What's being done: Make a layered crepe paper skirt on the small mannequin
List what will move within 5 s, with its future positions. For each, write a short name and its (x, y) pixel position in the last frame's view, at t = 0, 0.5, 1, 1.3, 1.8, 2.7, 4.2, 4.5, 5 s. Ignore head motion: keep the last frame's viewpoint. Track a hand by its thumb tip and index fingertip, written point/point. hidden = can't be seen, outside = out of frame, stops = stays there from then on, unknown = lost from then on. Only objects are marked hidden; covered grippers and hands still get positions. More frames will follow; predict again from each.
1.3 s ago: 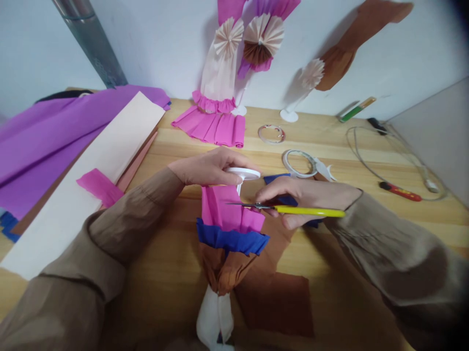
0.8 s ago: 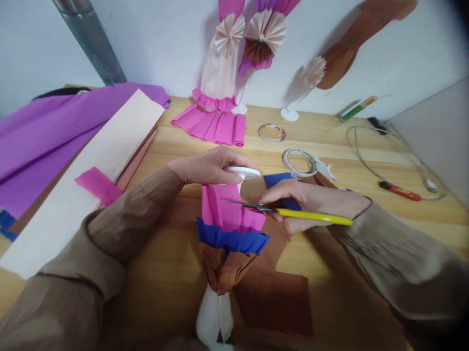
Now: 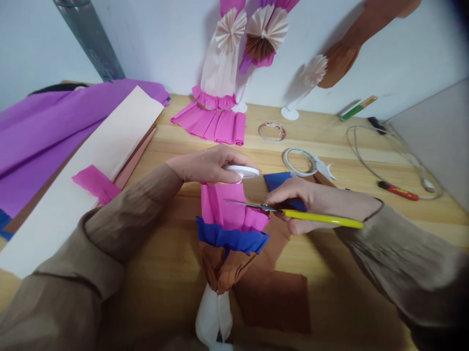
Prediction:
yellow-handled scissors: (289, 213) (295, 219) (301, 218) (300, 216) (307, 217) (309, 220) (314, 232) stops
left hand: (238, 182)/(251, 183) (236, 183)/(242, 185) (236, 183)/(240, 186) (236, 182)/(240, 186) (238, 181)/(235, 186) unknown
right hand: (295, 249)/(278, 231) (293, 249)/(269, 232) (302, 252)/(285, 233) (310, 246)/(294, 233) (318, 249)/(287, 235) (303, 253)/(280, 228) (318, 272)/(271, 235) (314, 273)/(274, 235) (319, 274)/(279, 237)

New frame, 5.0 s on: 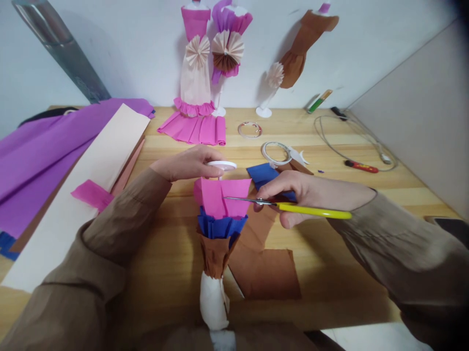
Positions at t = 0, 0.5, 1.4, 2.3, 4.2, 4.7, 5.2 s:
yellow-handled scissors: (283, 207) (288, 206) (299, 199) (317, 203) (327, 213) (302, 207) (302, 208)
right hand: (285, 236)/(259, 217) (284, 233)/(268, 217) (295, 221)/(281, 214) (334, 233)/(296, 217) (311, 231)/(291, 215) (288, 227)/(264, 208) (292, 231)/(264, 206)

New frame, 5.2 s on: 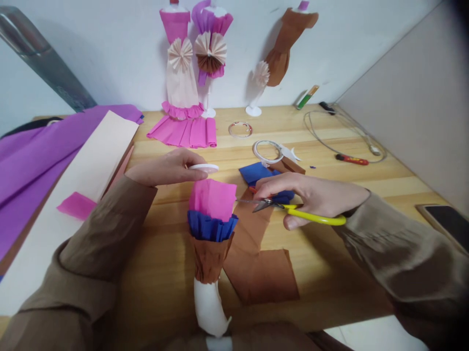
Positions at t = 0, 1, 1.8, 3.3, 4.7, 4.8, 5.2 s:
yellow-handled scissors: (292, 210) (274, 206) (273, 207) (268, 199) (258, 200) stops
small mannequin with brown, blue and pink skirt: (210, 246) (208, 237) stops
left hand: (209, 178)/(198, 182) (205, 173)/(218, 168) (217, 184)/(224, 177) (222, 182)/(220, 187) stops
right hand: (283, 234)/(256, 209) (261, 222)/(246, 203) (261, 223)/(246, 204) (256, 216)/(263, 214) (242, 214)/(267, 212) (240, 214)/(266, 215) (239, 211)/(262, 215)

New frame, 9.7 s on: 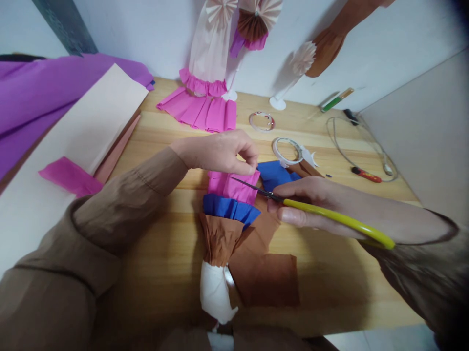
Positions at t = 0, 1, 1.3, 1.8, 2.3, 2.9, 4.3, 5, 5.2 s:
yellow-handled scissors: (292, 203) (302, 203) (302, 201) (302, 201) (298, 200) (293, 200) (295, 200) (288, 198) (287, 197)
left hand: (248, 174)/(246, 178) (246, 174)/(244, 179) (248, 178)/(251, 179) (232, 178)/(256, 179) (235, 178)/(258, 178) (237, 180)/(260, 178) (235, 180)/(259, 177) (233, 180)/(258, 181) (234, 180)/(258, 182)
right hand: (271, 217)/(293, 220) (280, 221)/(300, 217) (282, 217)/(304, 216) (287, 218)/(296, 217) unknown

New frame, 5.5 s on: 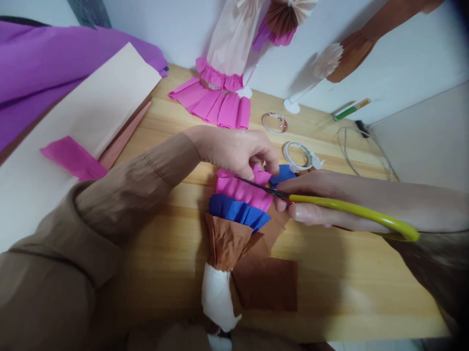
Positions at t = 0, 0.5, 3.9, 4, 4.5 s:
yellow-handled scissors: (300, 199) (297, 198) (357, 285) (363, 287) (422, 273)
small mannequin with brown, blue and pink skirt: (228, 233) (228, 233) (224, 231) (232, 225) (222, 217)
left hand: (246, 179)/(274, 183) (248, 179)/(273, 183) (233, 164)/(223, 167) (231, 160)/(220, 163) (244, 151)/(239, 154)
right hand: (285, 211)/(294, 218) (270, 205)/(302, 215) (338, 309)/(315, 289) (345, 312)/(317, 287) (388, 274)/(343, 245)

